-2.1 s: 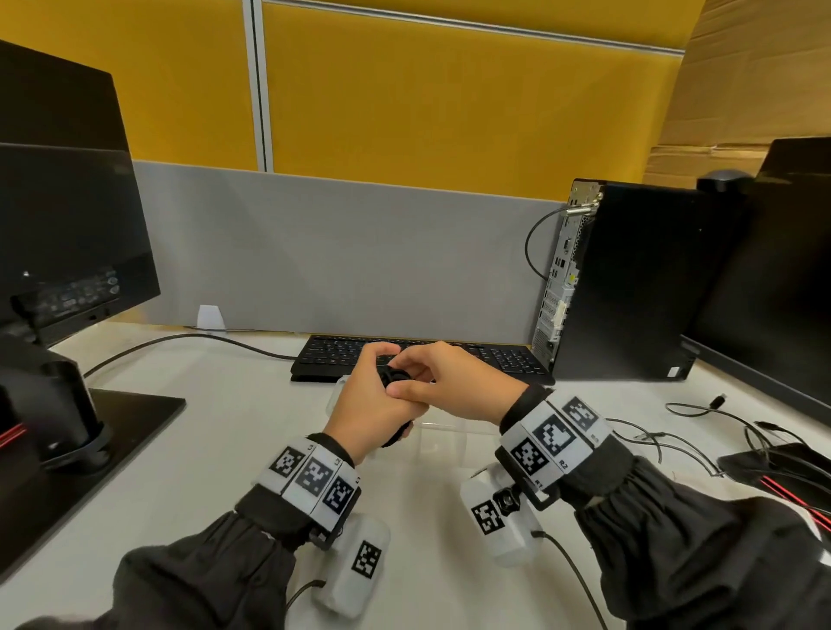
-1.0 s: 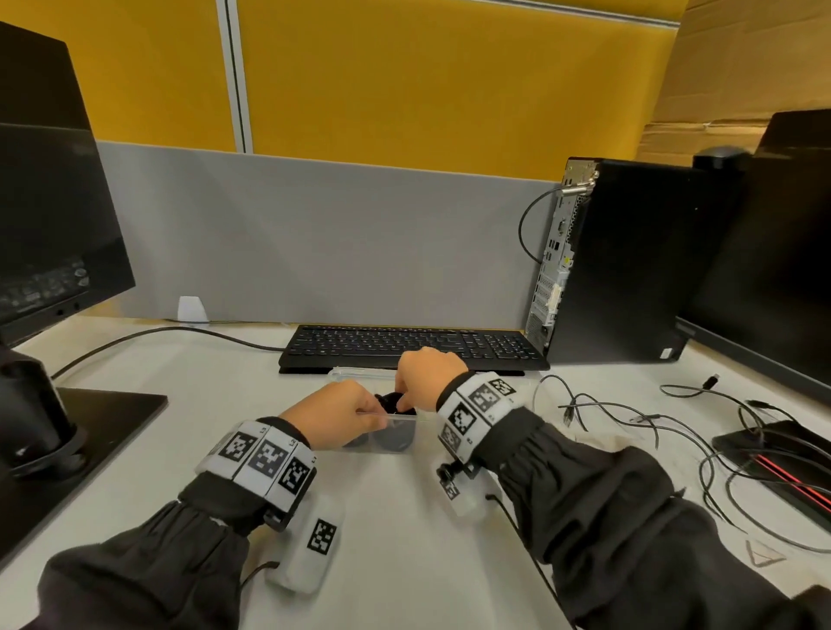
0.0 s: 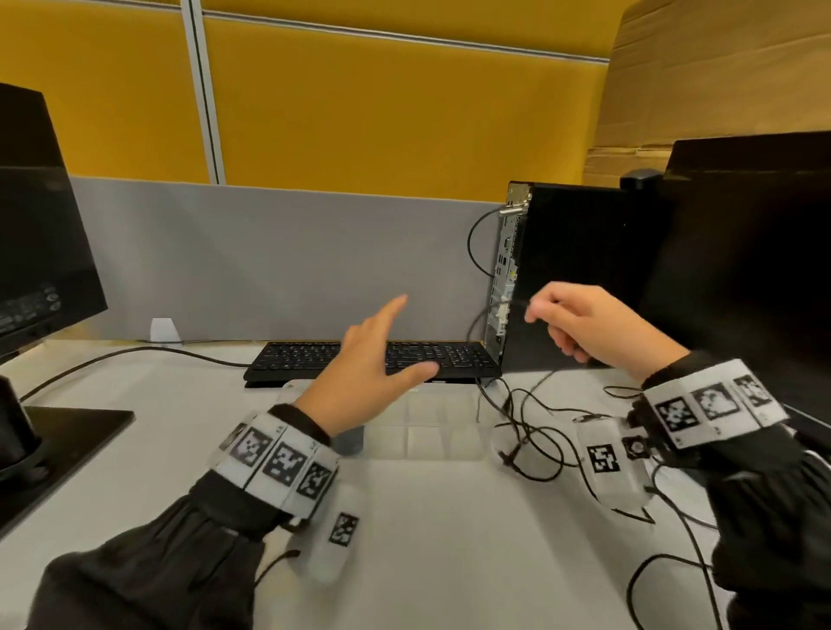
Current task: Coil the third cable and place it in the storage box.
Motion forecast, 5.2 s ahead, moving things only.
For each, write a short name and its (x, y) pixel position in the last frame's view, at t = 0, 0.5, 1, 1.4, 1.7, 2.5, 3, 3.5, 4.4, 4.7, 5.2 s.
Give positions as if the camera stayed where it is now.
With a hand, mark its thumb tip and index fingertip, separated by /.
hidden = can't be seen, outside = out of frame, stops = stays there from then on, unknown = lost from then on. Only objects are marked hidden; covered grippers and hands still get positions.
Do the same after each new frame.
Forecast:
black cable: (522, 418) (539, 272) (505, 308) (435, 374) (450, 342) (470, 323) (464, 261) (404, 232) (386, 267) (341, 286) (368, 292)
black cable: (571, 461) (543, 545) (489, 536) (497, 569) (492, 598) (453, 539) (437, 522) stops
left hand: (438, 360)/(410, 289) (471, 360)/(486, 375) (383, 369)/(402, 383) (442, 367)/(457, 373) (411, 384)/(431, 395) (410, 342)/(408, 361) (401, 308)/(408, 337) (381, 271)/(417, 282) (357, 301)/(369, 325) (345, 250)/(380, 255) (381, 286)/(392, 333)
right hand: (529, 305)/(525, 321) (656, 198)/(636, 212) (678, 260)/(681, 267) (428, 401)/(429, 380) (482, 330)/(502, 364) (561, 367)/(582, 312) (552, 239)/(540, 260) (428, 300)/(455, 223) (434, 259)/(417, 272) (371, 338)/(360, 340) (420, 267)/(415, 283)

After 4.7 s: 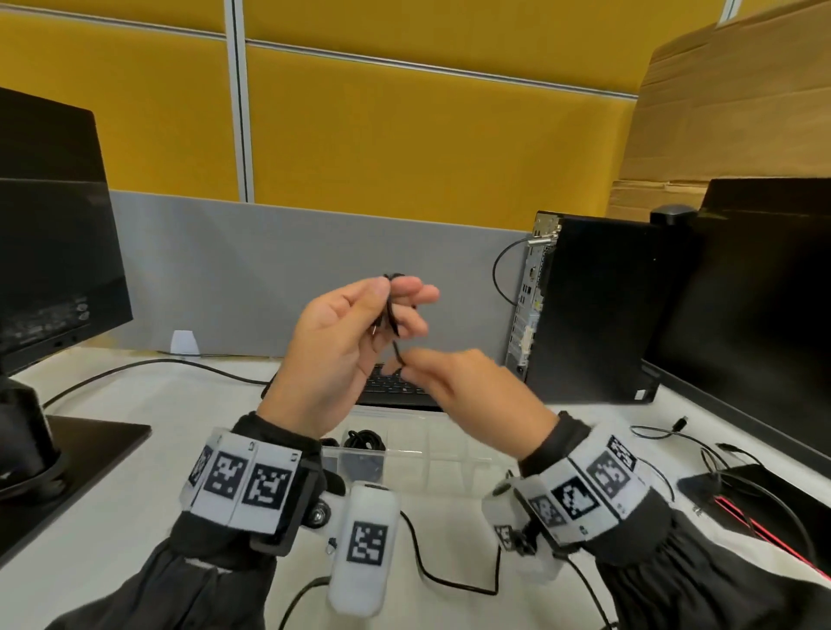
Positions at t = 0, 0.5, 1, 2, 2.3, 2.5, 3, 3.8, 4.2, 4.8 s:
black cable: (393, 325) (427, 334) (390, 312) (383, 312) (364, 324) (390, 319) (378, 307) (389, 304) (416, 327) (365, 281)
left hand: (386, 281)/(420, 287) (421, 319)/(431, 368) (391, 291)/(414, 304) (303, 293)/(284, 320) (368, 320)/(353, 354) (406, 329)/(412, 350) (391, 303)/(411, 311) (380, 279)/(412, 281) (440, 322)/(449, 343) (380, 276)/(394, 262)
right hand: (403, 369)/(390, 369) (458, 299)/(451, 315) (406, 389)/(409, 422) (502, 396)/(518, 315) (415, 345)/(407, 334) (438, 293)/(434, 306) (402, 397)/(391, 402) (396, 410)/(376, 436) (438, 303)/(433, 315) (410, 393)/(399, 414)

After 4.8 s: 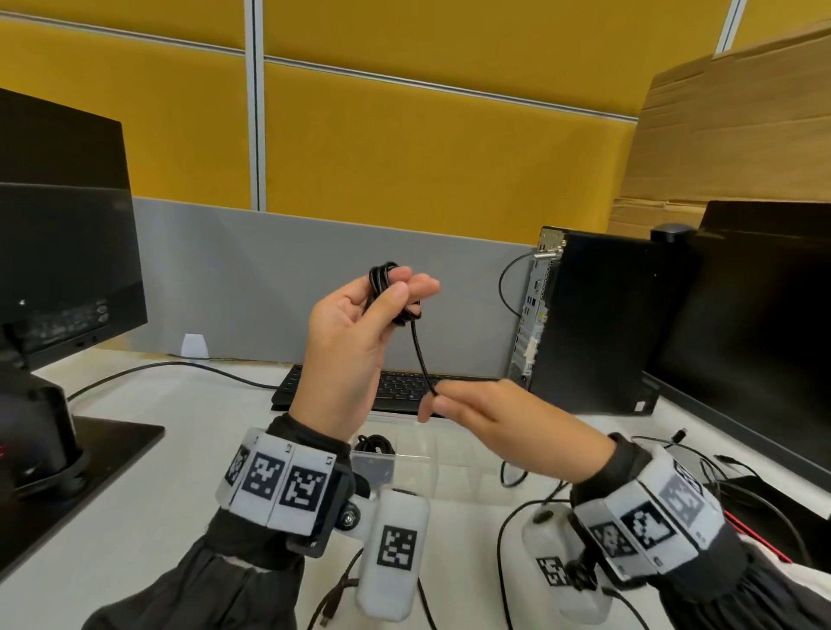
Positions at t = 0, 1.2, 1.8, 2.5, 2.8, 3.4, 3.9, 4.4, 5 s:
black cable: (390, 291) (235, 264) (430, 326) (453, 337) (416, 305) (446, 329) (425, 348) (380, 292) (404, 325)
left hand: (406, 286)/(420, 274) (219, 238)/(246, 252) (428, 299)/(445, 323) (469, 336)/(474, 362) (435, 295)/(439, 309) (464, 318)/(467, 347) (429, 309)/(445, 359) (404, 287)/(413, 293) (412, 303)/(416, 332)
right hand: (429, 398)/(417, 418) (610, 357)/(592, 353) (453, 309)/(434, 314) (469, 300)/(457, 311) (437, 380)/(423, 399) (469, 306)/(450, 317) (448, 322)/(444, 343) (410, 428)/(411, 455) (434, 321)/(430, 365)

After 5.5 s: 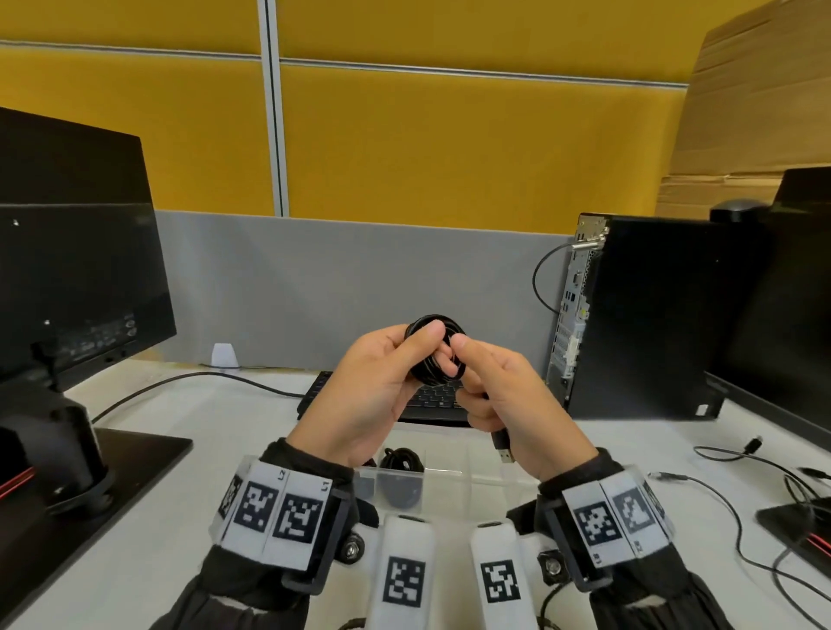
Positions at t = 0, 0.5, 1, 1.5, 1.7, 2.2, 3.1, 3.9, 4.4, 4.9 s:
black cable: (435, 348) (443, 338) (458, 340) (458, 342) (453, 340) (457, 338) (454, 343) (448, 343) (419, 341) (410, 323)
left hand: (441, 324)/(454, 358) (440, 316)/(441, 335) (461, 314)/(461, 353) (450, 313)/(464, 340) (446, 313)/(461, 344) (454, 311)/(478, 334) (445, 318)/(463, 350) (437, 322)/(447, 356) (417, 320)/(419, 349) (405, 301)/(403, 331)
right hand: (450, 335)/(453, 370) (480, 335)/(470, 338) (491, 328)/(473, 342) (522, 302)/(501, 302) (511, 309)/(492, 306) (462, 338)/(452, 326) (475, 327)/(499, 334) (426, 379)/(432, 324) (482, 308)/(483, 299) (456, 360)/(445, 371)

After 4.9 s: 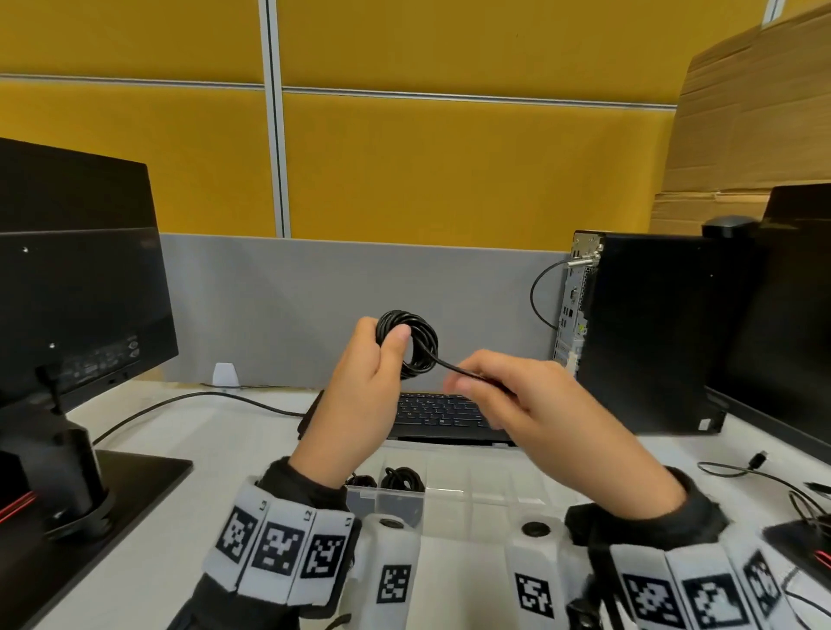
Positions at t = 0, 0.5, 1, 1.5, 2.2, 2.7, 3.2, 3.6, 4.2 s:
black cable: (408, 343) (464, 358) (460, 357) (462, 359) (447, 358) (450, 364) (445, 358) (436, 358) (414, 340)
left hand: (402, 322)/(401, 351) (458, 336)/(469, 364) (455, 344)/(478, 347) (453, 346)/(480, 342) (426, 331)/(453, 357) (430, 333)/(461, 359) (425, 338)/(443, 350) (425, 338)/(440, 341) (410, 331)/(419, 329)
right hand: (453, 379)/(443, 391) (522, 314)/(500, 317) (517, 321)/(494, 314) (497, 338)/(470, 333) (477, 362)/(472, 346) (467, 361)/(472, 348) (430, 369)/(430, 332) (447, 351)/(447, 341) (447, 378)/(439, 380)

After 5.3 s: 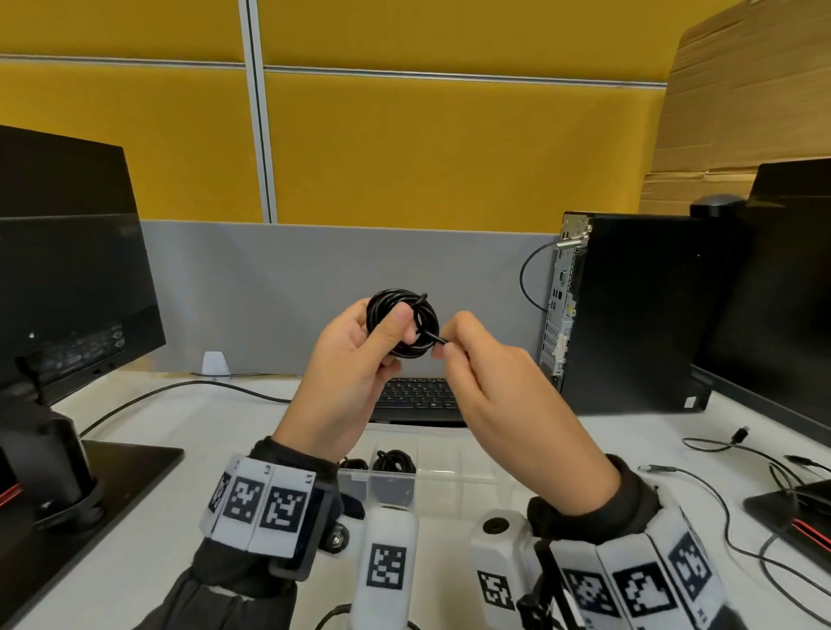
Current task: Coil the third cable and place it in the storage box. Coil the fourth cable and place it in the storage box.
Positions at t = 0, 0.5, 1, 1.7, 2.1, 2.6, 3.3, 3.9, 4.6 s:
black cable: (401, 322) (417, 332) (447, 349) (427, 389) (425, 396) (435, 472) (436, 486) stops
black cable: hidden hidden hidden outside outside outside outside outside (444, 363)
left hand: (407, 308)/(412, 324) (417, 306)/(427, 326) (439, 316)/(452, 333) (427, 320)/(440, 342) (419, 337)/(440, 360) (406, 466)/(405, 478) (412, 462)/(403, 474) (486, 535)/(471, 528) (333, 290)/(323, 326)
right hand: (439, 341)/(436, 359) (475, 308)/(453, 308) (472, 332)/(437, 329) (422, 376)/(414, 355) (423, 377)/(413, 374) (431, 456)/(443, 453) (438, 476)/(439, 461) outside (609, 408)/(626, 428)

